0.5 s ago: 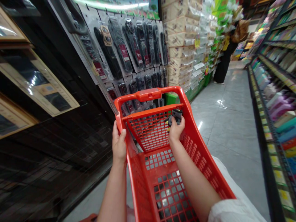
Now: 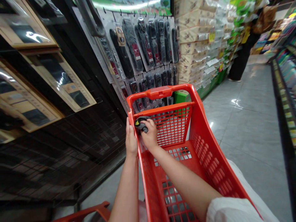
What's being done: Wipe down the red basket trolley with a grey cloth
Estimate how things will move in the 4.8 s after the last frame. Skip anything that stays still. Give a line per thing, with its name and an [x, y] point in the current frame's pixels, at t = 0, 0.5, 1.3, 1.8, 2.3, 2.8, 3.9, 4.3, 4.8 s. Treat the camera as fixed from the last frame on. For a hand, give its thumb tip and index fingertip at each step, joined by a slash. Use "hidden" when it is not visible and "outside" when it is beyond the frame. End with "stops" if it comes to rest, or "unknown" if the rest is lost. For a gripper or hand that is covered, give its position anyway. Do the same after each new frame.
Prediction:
grey and yellow cloth: [142, 125] [152, 148] [140, 133] [142, 137] [140, 130] [148, 153] [146, 147] [150, 161] [149, 169]
right hand: [143, 129]/[140, 123] [152, 150]/[150, 145] [139, 137]/[139, 130] [142, 141]/[141, 136] [138, 135]/[137, 127] [149, 154]/[147, 154] [144, 148]/[141, 145] [149, 159]/[146, 160] [146, 170]/[142, 163]

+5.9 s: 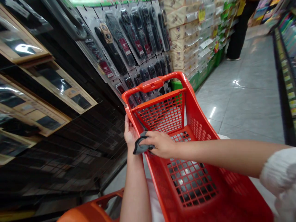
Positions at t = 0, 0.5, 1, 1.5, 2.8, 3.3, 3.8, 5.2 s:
grey and yellow cloth: [142, 144] [153, 170] [168, 178] [146, 128] [144, 124] [153, 141] hidden [181, 131]
left hand: [127, 121]/[128, 114] [130, 120]/[128, 113] [131, 120]/[129, 113] [131, 120]/[128, 112] [130, 119]/[128, 113] [131, 118]/[129, 113] [134, 117]/[130, 112] [135, 117]/[132, 111]
right hand: [149, 149]/[138, 146] [158, 171]/[147, 168] [165, 177]/[162, 179] [147, 130]/[144, 128] [143, 128]/[140, 123] [156, 143]/[153, 142] [163, 162]/[161, 159] [182, 135]/[179, 133]

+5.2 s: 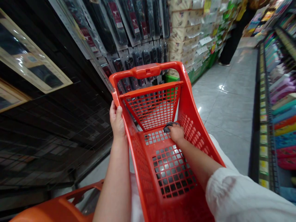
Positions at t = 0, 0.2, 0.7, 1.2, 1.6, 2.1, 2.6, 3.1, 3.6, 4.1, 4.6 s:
grey and yellow cloth: [169, 127] [166, 132] [170, 135] [153, 146] [151, 141] [145, 138] [143, 149] [141, 149] [141, 157] [145, 162] [142, 141]
right hand: [170, 131]/[167, 129] [166, 135]/[164, 133] [167, 140]/[165, 135] [154, 154]/[149, 149] [151, 146]/[147, 143] [143, 143]/[140, 143] [139, 145]/[138, 143] [138, 148]/[132, 144] [141, 170]/[132, 159] [149, 178]/[141, 171] [146, 151]/[139, 147]

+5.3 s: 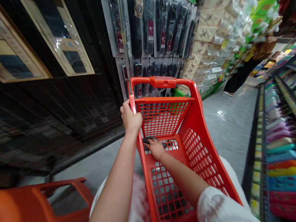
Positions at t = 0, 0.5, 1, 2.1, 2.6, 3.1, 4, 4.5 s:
grey and yellow cloth: [149, 142] [181, 128] [187, 126] hidden hidden [180, 138] [183, 126] [193, 157]
right hand: [149, 148]/[143, 145] [178, 127]/[177, 129] [188, 133]/[189, 134] unknown

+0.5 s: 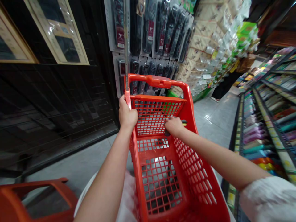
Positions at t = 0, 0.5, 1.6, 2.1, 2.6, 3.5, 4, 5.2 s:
grey and yellow cloth: [173, 127] [179, 126] hidden hidden [171, 138] [175, 126] [183, 154] [170, 112]
left hand: [133, 112]/[128, 95] [131, 112]/[127, 96] [132, 112]/[126, 96] [132, 112]/[127, 96] [129, 113]/[122, 97] [130, 111]/[125, 96] stops
right hand: [170, 126]/[169, 128] [180, 133]/[180, 133] unknown

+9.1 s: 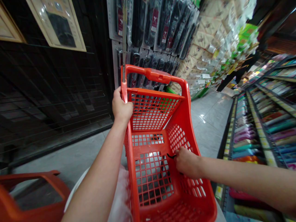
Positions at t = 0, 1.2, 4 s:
grey and yellow cloth: [176, 155] hidden [174, 113]
right hand: [184, 171]/[182, 169] [165, 126]/[165, 127] [176, 109]/[175, 111]

